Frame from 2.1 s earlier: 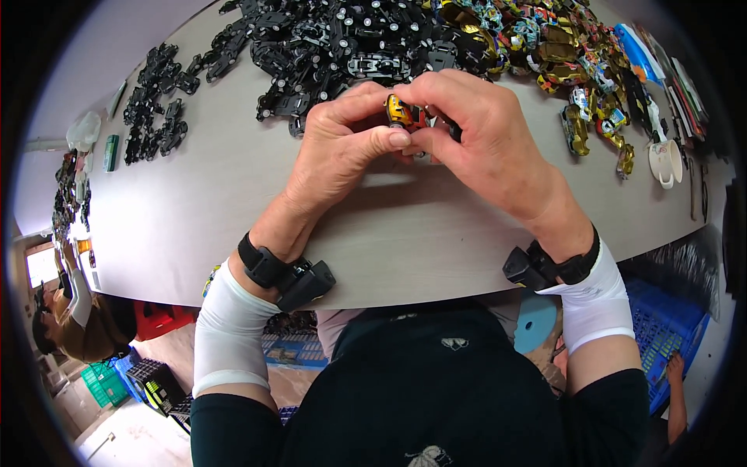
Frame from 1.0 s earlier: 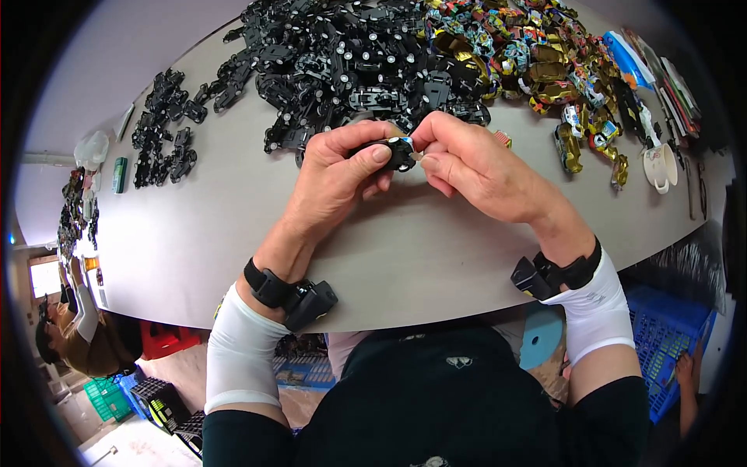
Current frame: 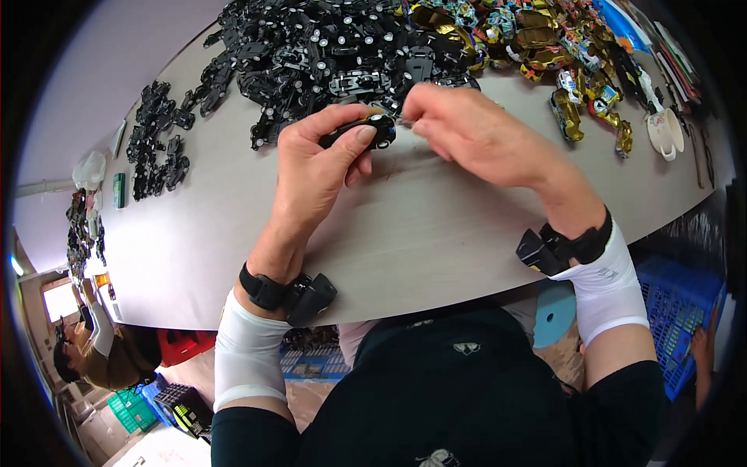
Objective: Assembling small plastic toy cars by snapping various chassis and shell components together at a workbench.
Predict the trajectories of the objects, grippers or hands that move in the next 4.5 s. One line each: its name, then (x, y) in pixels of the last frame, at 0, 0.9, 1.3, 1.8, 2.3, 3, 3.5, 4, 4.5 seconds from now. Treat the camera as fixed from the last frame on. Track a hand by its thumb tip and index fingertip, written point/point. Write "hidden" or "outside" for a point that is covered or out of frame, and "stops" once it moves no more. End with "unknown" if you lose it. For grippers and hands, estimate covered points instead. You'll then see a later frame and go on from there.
toy car with yellow and red shell: (364, 132) (353, 126) (382, 138) (379, 138) (384, 139) (284, 263) hidden hidden hidden
small black-handled pry tool: (403, 119) (393, 153) (447, 113) (429, 115) (430, 118) (398, 212) (443, 108) (478, 94) (481, 107)
black toy car chassis: hidden hidden hidden hidden (301, 146) (301, 146) (322, 104) (412, 69) (373, 76)
left hand: (372, 131)/(377, 116) (366, 122)/(354, 97) (394, 147)/(403, 128) (393, 144)/(399, 133) (405, 149)/(410, 130) (281, 136)/(286, 113) (311, 102)/(318, 91) (401, 89)/(385, 44) (349, 76)/(359, 49)
right hand: (419, 131)/(420, 132) (408, 151)/(401, 153) (416, 128)/(415, 134) (405, 123)/(405, 126) (411, 133)/(404, 120) (384, 232)/(364, 204) (409, 113)/(398, 114) (440, 59)/(438, 69) (442, 63)/(437, 80)

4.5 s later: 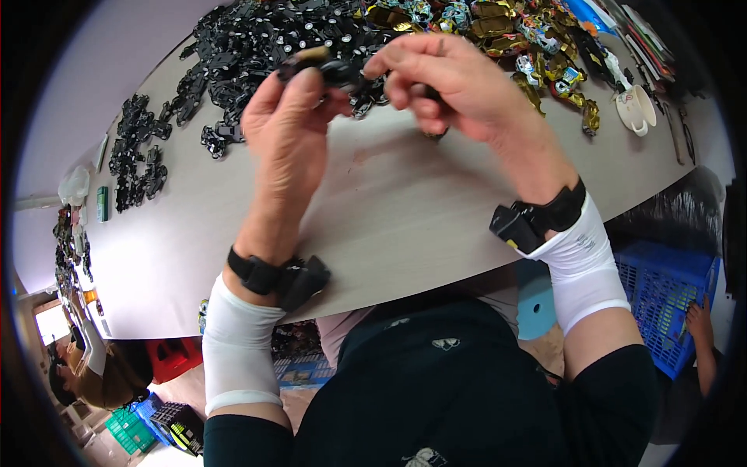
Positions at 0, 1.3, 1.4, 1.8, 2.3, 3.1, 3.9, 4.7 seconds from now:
small black-handled pry tool: (430, 93) (417, 98) (415, 98) (408, 100) (376, 129) (383, 138) (366, 124) (353, 142)
black toy car chassis: (324, 74) (311, 127) (312, 127) (313, 126) (315, 131) (320, 141) (312, 142) (320, 147)
gold car shell with multicolour print: (435, 132) (360, 102) (360, 102) (360, 100) (333, 126) (343, 136) (340, 135) (330, 133)
left hand: (304, 77)/(314, 52) (309, 129)/(322, 103) (309, 128)/(323, 103) (311, 129)/(321, 105) (341, 146)/(335, 112) (350, 156)/(342, 124) (314, 137)/(326, 127) (329, 141)/(336, 131)
right hand: (389, 56)/(385, 72) (365, 111)/(366, 94) (364, 113)/(365, 96) (358, 112)/(366, 97) (351, 138)/(350, 116) (356, 152)/(331, 129) (371, 138)/(364, 129) (364, 144)/(361, 147)

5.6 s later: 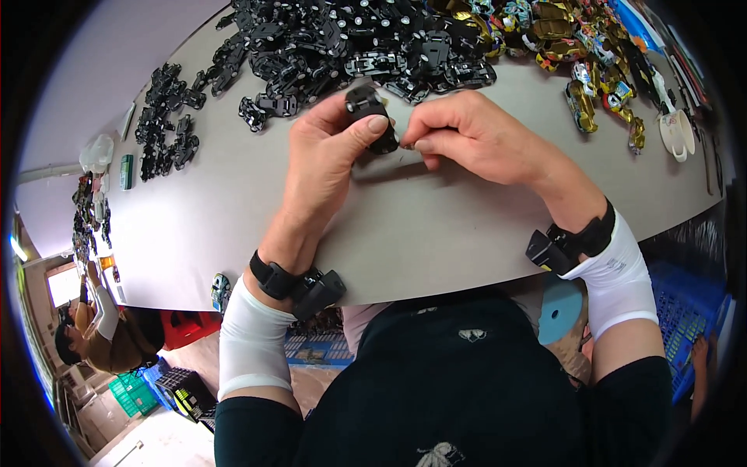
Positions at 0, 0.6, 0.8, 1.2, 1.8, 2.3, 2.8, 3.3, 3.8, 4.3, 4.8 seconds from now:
small black-handled pry tool: (407, 146) (417, 132) hidden hidden hidden hidden hidden hidden hidden hidden hidden
black toy car chassis: (371, 119) (388, 142) (380, 132) (384, 125) (223, 273) stops
gold car shell with multicolour print: (383, 107) (401, 124) hidden hidden hidden hidden hidden hidden hidden hidden hidden
black toy car chassis: hidden hidden hidden hidden hidden hidden (411, 130) (423, 130) (414, 127) (408, 98) (400, 108)
gold car shell with green and yellow print: hidden hidden hidden hidden hidden hidden hidden hidden hidden (514, 97) (499, 87)
left hand: (383, 120)/(378, 99) (400, 140)/(408, 128) (392, 131)/(401, 125) (394, 125)/(403, 117) (368, 72)/(374, 47) (400, 82)/(403, 73) (405, 109)/(427, 104) (415, 95)/(439, 100) (404, 90)/(409, 94) (397, 92)/(405, 72) (406, 97)/(415, 78)
right hand: (420, 137)/(411, 141) (426, 128)/(426, 136) (414, 119)/(417, 122) (418, 124)/(416, 114) (418, 107)/(414, 82) (489, 16)/(486, 16) (525, 89)/(520, 77) (551, 112)/(566, 107) (437, 126)/(435, 113) (522, 83)/(534, 89) (500, 82)/(506, 91)

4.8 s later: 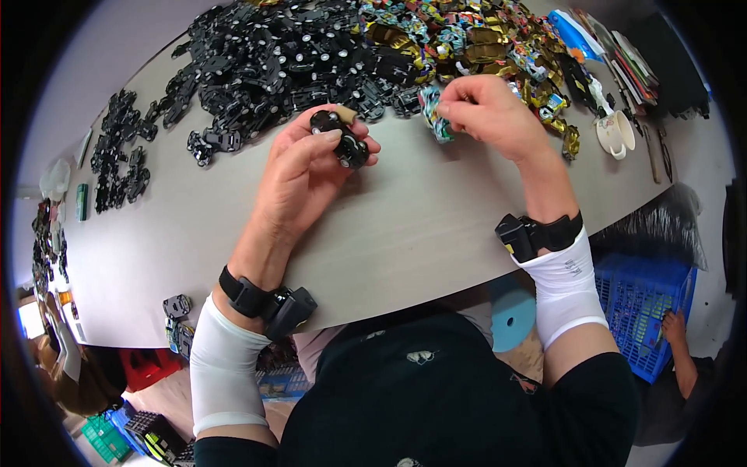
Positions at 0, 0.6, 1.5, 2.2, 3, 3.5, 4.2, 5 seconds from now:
small black-handled pry tool: hidden hidden (376, 133) (393, 123) (412, 112) (389, 128) (402, 118) (404, 129)
black toy car chassis: (340, 139) (329, 131) (306, 129) (306, 112) (329, 118) (336, 125) (336, 136) (338, 143)
gold car shell with teal print: hidden (350, 109) hidden (357, 167) (368, 103) (345, 122) (352, 123) (357, 132)
gold car shell with green and yellow print: (435, 113) (443, 91) stops
left hand: (345, 128)/(355, 109) (369, 139)/(354, 121) (262, 92)/(333, 87) (300, 115)/(308, 83) (335, 127)/(332, 92) (356, 142)/(350, 107) (350, 138)/(352, 124) (346, 147)/(353, 127)
right hand: (437, 109)/(443, 116) (440, 84)/(447, 84) (334, 156)/(334, 139) (385, 168)/(370, 148) (374, 122)/(375, 98) (364, 140)/(358, 109) (369, 134)/(370, 128) (375, 139)/(368, 140)

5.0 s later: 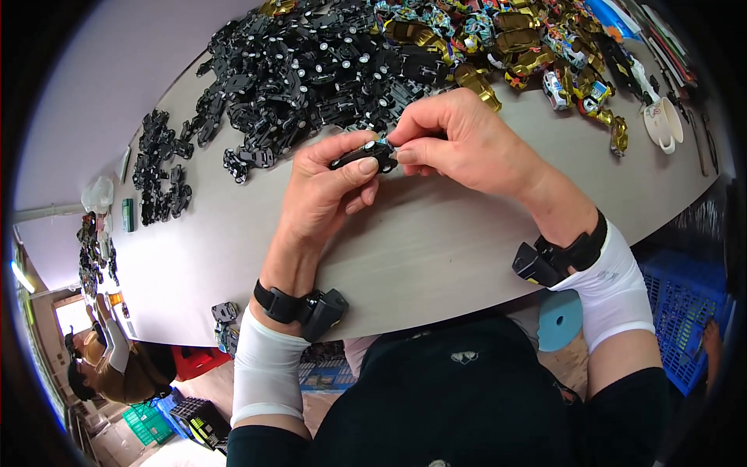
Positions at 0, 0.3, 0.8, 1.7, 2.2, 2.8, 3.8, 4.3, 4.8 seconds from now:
black toy car chassis: hidden hidden hidden hidden hidden hidden hidden (380, 108) (366, 92)
left hand: (374, 160)/(380, 138) (377, 151)/(381, 139) (384, 158)/(389, 140) (391, 170)/(399, 148) (391, 167)/(398, 146) (385, 152)/(394, 146) (373, 115)/(360, 106) (353, 96)/(354, 87) (339, 81)/(348, 71)
right hand: (401, 151)/(395, 151) (401, 141)/(402, 142) (410, 136)/(395, 134) (411, 152)/(404, 154) (409, 151)/(409, 152) (393, 140)/(400, 136) (435, 78)/(438, 69) (396, 93)/(396, 104) (401, 107)/(411, 103)

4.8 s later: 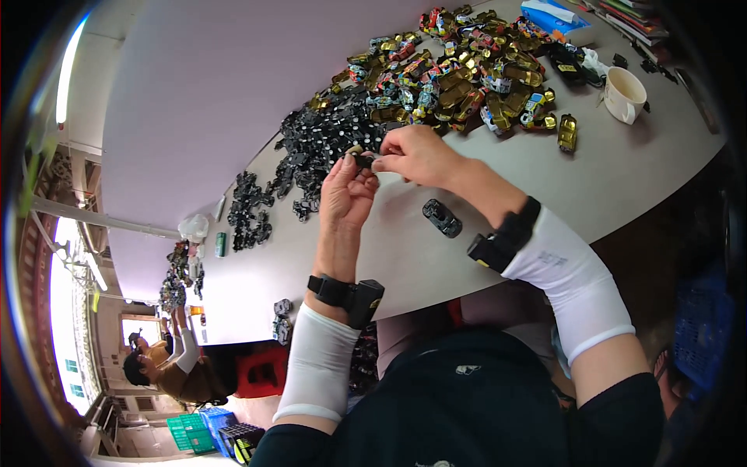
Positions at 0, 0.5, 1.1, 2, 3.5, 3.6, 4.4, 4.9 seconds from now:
small black-handled pry tool: hidden hidden (411, 168) (414, 137) (406, 155) (405, 156) (403, 167) (401, 173)
gold car shell with green and yellow print: hidden hidden (383, 170) (388, 138) (383, 158) (383, 158) (386, 182) (374, 175)
black toy car chassis: (363, 160) (363, 170) (361, 187) (355, 172) (356, 171) (356, 172) (385, 185) (371, 178)
left hand: (349, 156)/(355, 149) (342, 162)/(356, 156) (345, 181)/(362, 160) (337, 173)/(351, 153) (344, 176)/(349, 153) (345, 177)/(350, 153) (392, 196)/(382, 169) (381, 189)/(371, 165)
right hand: (379, 166)/(389, 162) (439, 151)/(435, 145) (390, 153)/(392, 162) (393, 162)/(389, 149) (383, 182)/(386, 159) (384, 183)/(386, 159) (400, 200)/(400, 185) (384, 192)/(379, 170)

